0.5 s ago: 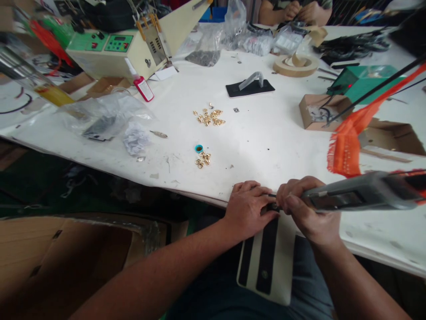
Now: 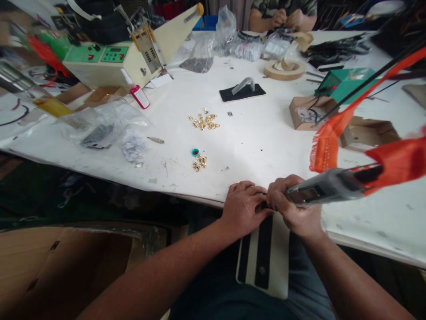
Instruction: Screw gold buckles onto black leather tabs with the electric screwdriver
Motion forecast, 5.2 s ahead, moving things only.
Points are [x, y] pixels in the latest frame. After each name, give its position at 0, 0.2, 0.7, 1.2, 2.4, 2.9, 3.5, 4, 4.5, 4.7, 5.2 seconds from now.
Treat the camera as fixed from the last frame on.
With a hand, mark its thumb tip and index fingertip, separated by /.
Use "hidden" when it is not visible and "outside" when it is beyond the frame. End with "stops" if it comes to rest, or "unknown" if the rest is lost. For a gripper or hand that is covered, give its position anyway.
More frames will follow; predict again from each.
grey electric screwdriver: [323, 188] [323, 186] [376, 207] [389, 207] stops
black leather panel with wrapped handle: [264, 248] [265, 248] [269, 243] [275, 245] [275, 252] [275, 264] [276, 260] [293, 246] [268, 210] [267, 213] [267, 214]
left hand: [271, 208]/[272, 200] [271, 210]/[272, 199] [268, 208]/[269, 197] [270, 211]/[267, 206] [268, 225]/[276, 217] [274, 226]/[284, 226] [265, 213]/[268, 207] [293, 246]/[293, 233] [270, 221]/[270, 214] [265, 219]/[266, 214] [267, 221]/[266, 228]
right hand: [268, 195]/[280, 199] [274, 194]/[281, 200] [366, 211]/[354, 206] [290, 252]/[275, 236] [279, 229]/[281, 220] [285, 235]/[278, 223] [295, 242]/[300, 231] [321, 217]/[308, 201] [281, 253]/[284, 248] [280, 253]/[283, 258] [281, 255]/[278, 251]

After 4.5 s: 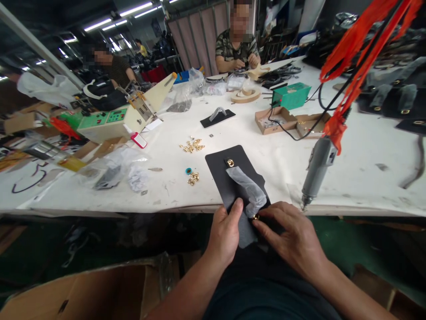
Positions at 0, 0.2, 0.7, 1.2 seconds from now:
left hand: [240, 199]/[245, 198] [238, 199]/[244, 199] [239, 200]/[245, 209] [240, 202]/[244, 215]

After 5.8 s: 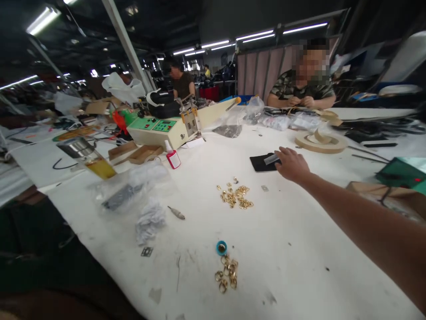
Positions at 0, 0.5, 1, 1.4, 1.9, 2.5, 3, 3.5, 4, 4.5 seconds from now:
black leather panel with wrapped handle: [270, 162] [296, 178] hidden hidden hidden hidden hidden hidden hidden hidden
right hand: [277, 163]/[274, 154] [293, 167]/[293, 165] outside outside/[232, 312] [234, 301]/[233, 301] unknown

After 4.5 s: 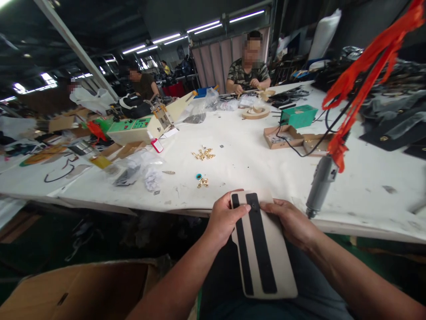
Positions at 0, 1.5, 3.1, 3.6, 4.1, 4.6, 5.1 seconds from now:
black leather panel with wrapped handle: [262, 244] [265, 234] hidden [265, 236] [266, 241] stops
left hand: [252, 207]/[245, 193] [252, 200]/[254, 189] unknown
right hand: [259, 205]/[254, 206] [261, 198]/[262, 200] [320, 162]/[324, 161] [331, 167]/[331, 170] unknown

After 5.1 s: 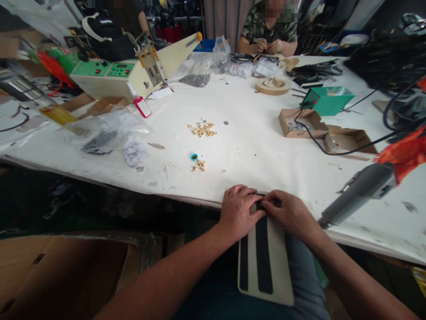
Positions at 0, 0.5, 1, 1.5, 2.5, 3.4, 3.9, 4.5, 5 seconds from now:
grey electric screwdriver: [358, 194] [358, 194] [337, 184] [313, 173] [303, 180] [296, 173] [357, 199] [367, 200] [367, 200]
left hand: [266, 213]/[263, 199] [265, 213]/[264, 199] [266, 213]/[264, 199] [267, 214]/[264, 199] [267, 214]/[264, 201] [265, 211]/[263, 200] [266, 214]/[264, 201] [266, 217]/[263, 203] [247, 287]/[263, 265]
right hand: [263, 202]/[265, 206] [298, 207]/[295, 205] unknown

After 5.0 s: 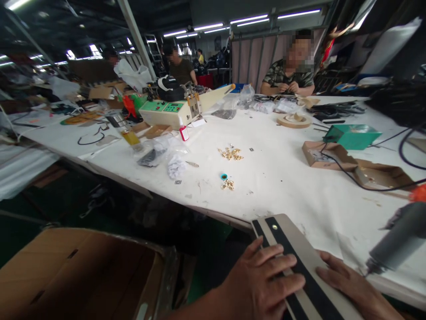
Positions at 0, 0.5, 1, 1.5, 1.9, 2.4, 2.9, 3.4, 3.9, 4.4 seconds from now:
black leather panel with wrapped handle: [296, 271] [252, 261] [227, 244] [228, 239] [261, 235] [284, 246] [292, 256] [289, 252] [290, 255] [318, 278]
gold buckle: hidden hidden [233, 187] [247, 193] [267, 224] [295, 241] [302, 246] [300, 245] [297, 239] hidden
left hand: [287, 306]/[304, 283] [240, 258]/[248, 258] [218, 230]/[225, 231] [221, 230]/[224, 227] [257, 241]/[256, 229] [281, 254]/[275, 236] [286, 259]/[284, 244] [288, 265]/[292, 243] [290, 273]/[296, 244] [319, 282]/[305, 232]
right hand: [313, 261]/[305, 258] [240, 195]/[242, 195] [234, 189]/[230, 189] [245, 192]/[248, 196] [269, 227]/[268, 228] [297, 243]/[297, 243] [305, 253]/[304, 249] [302, 249]/[300, 249] [301, 263]/[302, 242] [320, 239]/[305, 238]

